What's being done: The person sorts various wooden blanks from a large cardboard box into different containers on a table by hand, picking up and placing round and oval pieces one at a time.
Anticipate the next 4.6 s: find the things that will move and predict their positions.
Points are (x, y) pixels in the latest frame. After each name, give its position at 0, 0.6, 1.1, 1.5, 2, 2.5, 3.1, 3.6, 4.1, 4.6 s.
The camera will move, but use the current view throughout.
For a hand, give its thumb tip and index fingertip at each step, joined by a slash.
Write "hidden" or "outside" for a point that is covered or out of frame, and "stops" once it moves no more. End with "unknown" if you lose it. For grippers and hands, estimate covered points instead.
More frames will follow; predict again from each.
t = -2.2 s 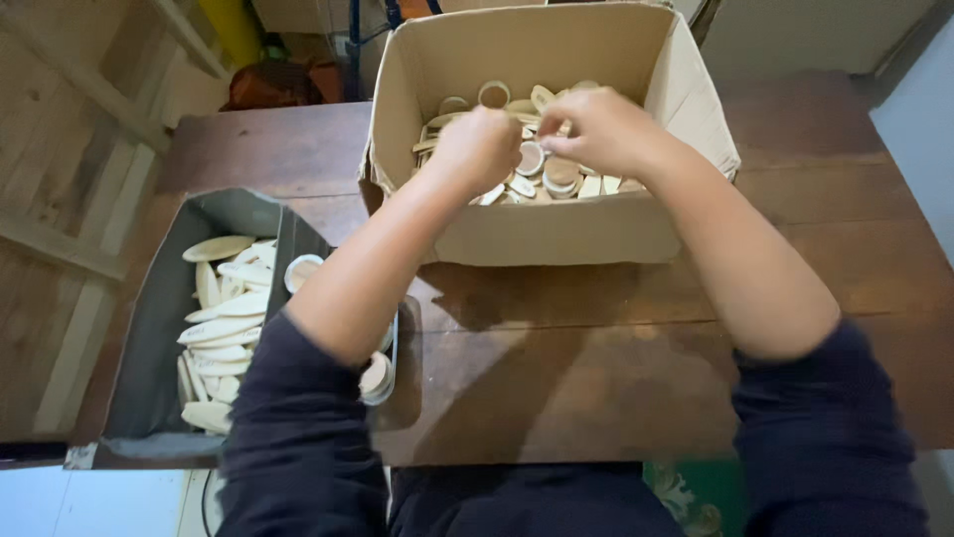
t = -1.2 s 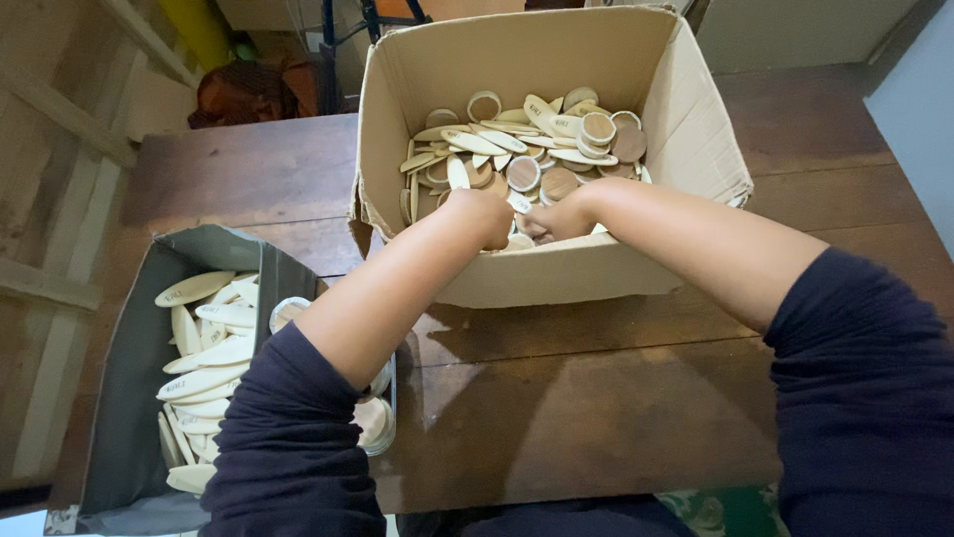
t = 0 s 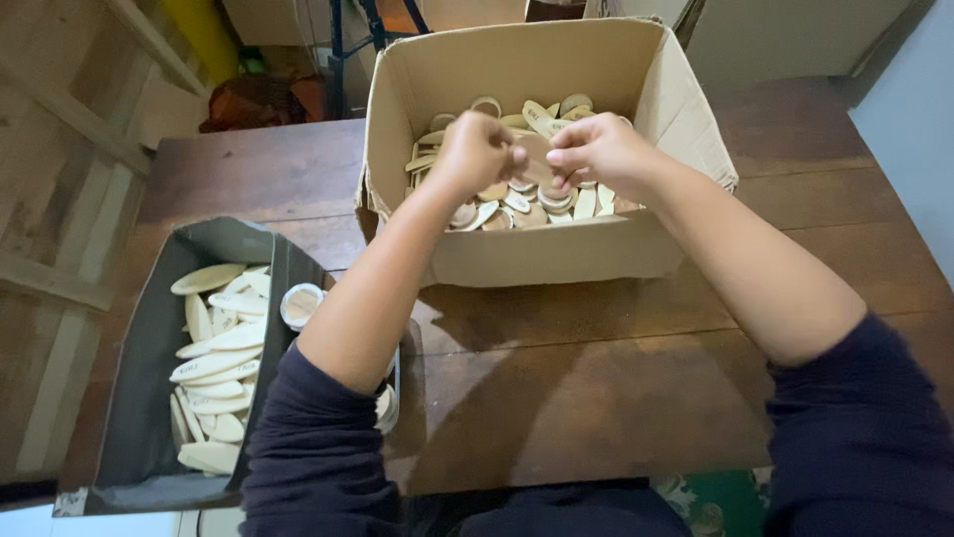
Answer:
round wooden disc with pale rim: (534, 157) (559, 307) (538, 337) (548, 342) (547, 343) (559, 346) (556, 351) stops
left hand: (526, 157)/(519, 148) (551, 295)/(551, 276) (516, 322)/(526, 315) (523, 329)/(535, 322) (524, 332)/(529, 323) (540, 353)/(536, 334) (553, 377)/(548, 321) (538, 344)/(535, 318) (557, 366)/(528, 312) (547, 359)/(537, 322)
right hand: (549, 157)/(544, 155) (576, 306)/(571, 301) (560, 344)/(550, 320) (572, 336)/(561, 328) (567, 350)/(564, 348) (577, 332)/(574, 334) (576, 329)/(562, 320) (559, 370)/(554, 313) (546, 383)/(546, 318) (548, 378)/(553, 313)

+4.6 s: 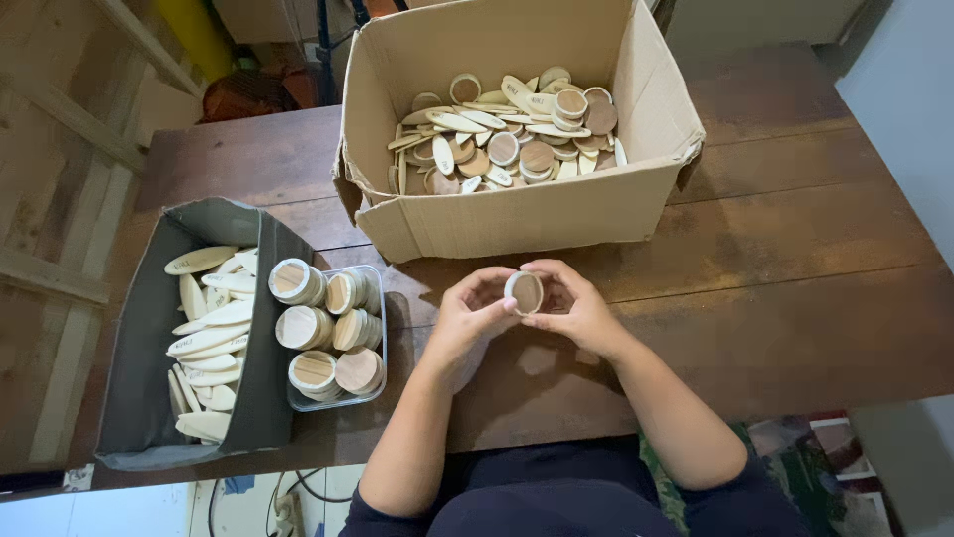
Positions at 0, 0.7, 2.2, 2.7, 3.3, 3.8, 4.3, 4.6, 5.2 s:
round wooden disc with pale rim: (523, 292) (525, 288) (463, 300) (333, 360) (356, 364) stops
left hand: (519, 302)/(511, 270) (508, 295)/(504, 258) (444, 319)/(437, 310) (317, 385)/(316, 377) (356, 397)/(348, 380) (416, 229)/(409, 223) (477, 159)/(477, 163) (482, 200)/(481, 199) (487, 207)/(487, 208)
right hand: (524, 325)/(527, 263) (525, 318)/(528, 260) (560, 268)/(538, 283) (547, 273)/(527, 285) (544, 275)/(526, 286) (526, 235)/(520, 248) (508, 131)/(506, 130) (566, 172)/(544, 160) (561, 136)/(553, 139)

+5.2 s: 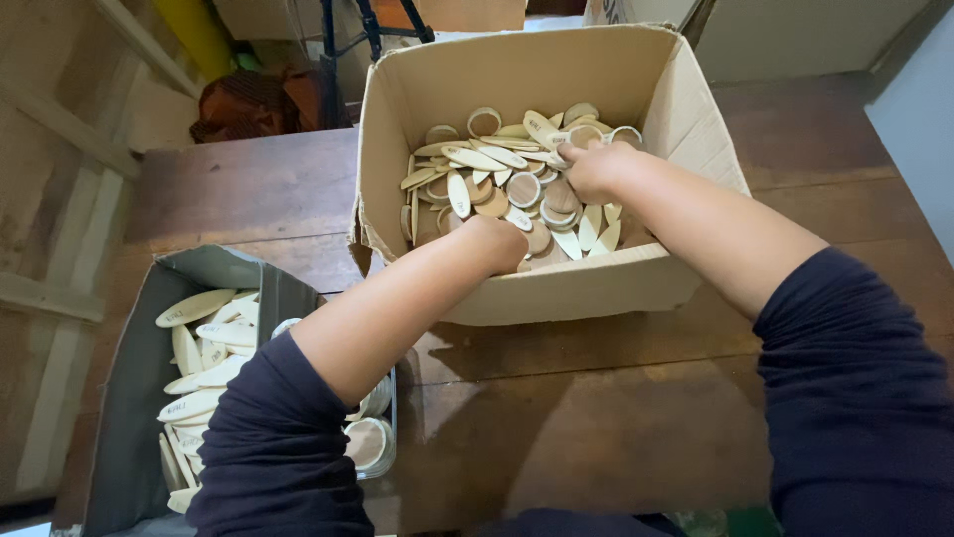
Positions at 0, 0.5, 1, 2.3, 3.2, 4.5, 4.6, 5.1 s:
round wooden disc with pale rim: (583, 139) (553, 171) (575, 224) (546, 398) (546, 405) stops
left hand: (506, 259)/(506, 259) (520, 212)/(507, 204) (557, 198)/(555, 194) (524, 387)/(532, 362) (529, 395)/(530, 375) (561, 424)/(543, 373) (563, 424)/(543, 374) (546, 413)/(540, 372)
right hand: (588, 185)/(578, 184) (567, 177)/(553, 171) (583, 238)/(577, 202) (571, 387)/(558, 357) (559, 409)/(557, 372) (542, 420)/(548, 375) stops

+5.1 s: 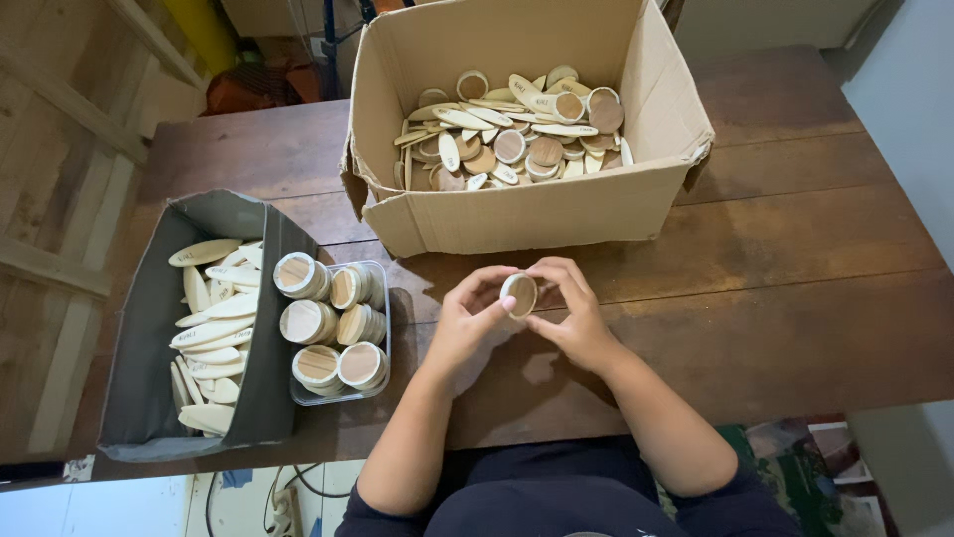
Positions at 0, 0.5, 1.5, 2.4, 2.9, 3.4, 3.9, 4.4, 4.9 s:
round wooden disc with pale rim: (519, 295) (520, 290) (533, 291) (284, 273) (282, 265) hidden hidden hidden hidden
pale oval wooden blank: (462, 116) (462, 116) (462, 116) (462, 116) (462, 116) (462, 116) (476, 113) (488, 110) (490, 118)
left hand: (519, 302)/(515, 271) (510, 285)/(508, 261) (513, 291)/(519, 281) (292, 292)/(283, 290) (281, 285)/(286, 283) (304, 251)/(310, 238) (470, 136)/(459, 135) (474, 134)/(470, 126) (473, 136)/(475, 121)
right hand: (521, 318)/(526, 273) (517, 320)/(530, 272) (551, 278)/(545, 291) (568, 310)/(553, 312) (561, 314)/(549, 315) (550, 318)/(540, 314) (521, 130)/(520, 124) (523, 170)/(525, 168) (521, 168)/(522, 169)

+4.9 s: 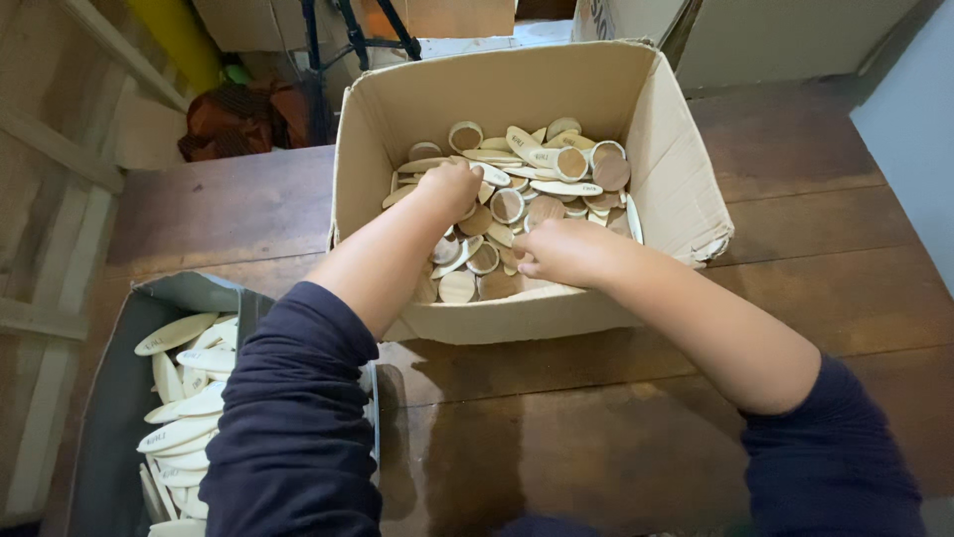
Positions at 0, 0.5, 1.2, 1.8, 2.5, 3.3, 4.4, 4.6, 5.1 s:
pale oval wooden blank: (486, 173) (483, 180) (548, 286) (527, 436) (520, 419) (518, 414) (527, 415) (541, 415) (527, 422)
left hand: (468, 193)/(470, 176) (472, 194)/(476, 195) (516, 289)/(544, 267) (510, 429)/(520, 414) (483, 408)/(497, 393) (475, 406)/(487, 395) (480, 414)/(487, 393) (504, 433)/(504, 399) (521, 433)/(514, 404)
right hand: (521, 269)/(523, 264) (525, 252)/(542, 245) (559, 286)/(568, 282) (540, 429)/(534, 421) (553, 413)/(541, 408) (558, 407)/(547, 393) (578, 399)/(568, 390) (574, 400)/(572, 375) (536, 429)/(534, 403)

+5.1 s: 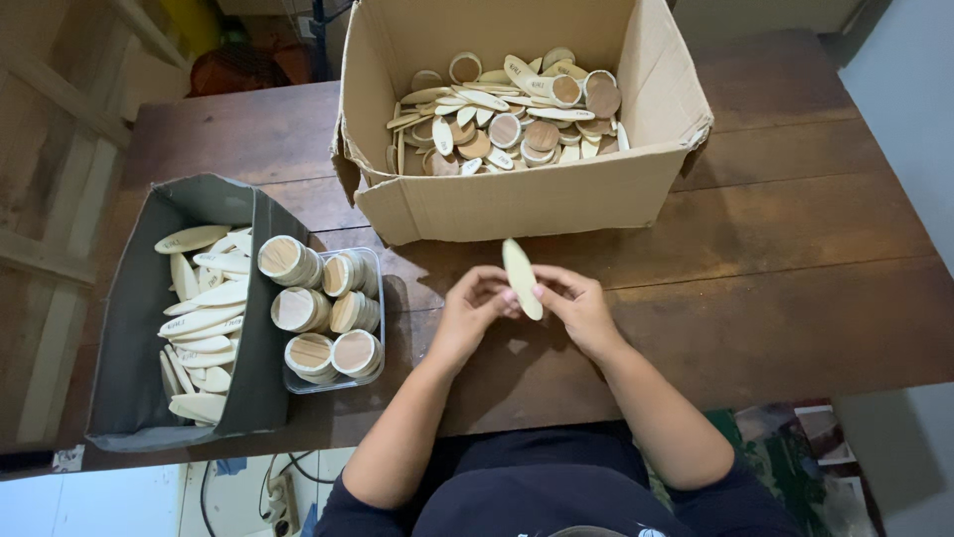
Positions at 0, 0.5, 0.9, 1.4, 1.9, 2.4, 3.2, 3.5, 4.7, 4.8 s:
pale oval wooden blank: (522, 279) (512, 284) (512, 284) (507, 273) (531, 270) (533, 293) (516, 270) (473, 282) hidden hidden
left hand: (516, 296)/(510, 275) (477, 269)/(480, 261) (475, 270)/(482, 265) (462, 265)/(472, 258) (494, 284)/(496, 275) (536, 313)/(521, 286) (482, 275)/(478, 260) (429, 290)/(423, 272) (202, 300)/(194, 281) (253, 274)/(248, 252)
right hand: (530, 289)/(528, 269) (537, 284)/(536, 277) (537, 286)/(536, 281) (537, 287)/(539, 273) (563, 267)/(560, 246) (531, 290)/(523, 266) (570, 266)/(565, 258) (572, 264)/(567, 257) (535, 283)/(525, 280) (528, 283)/(518, 278)

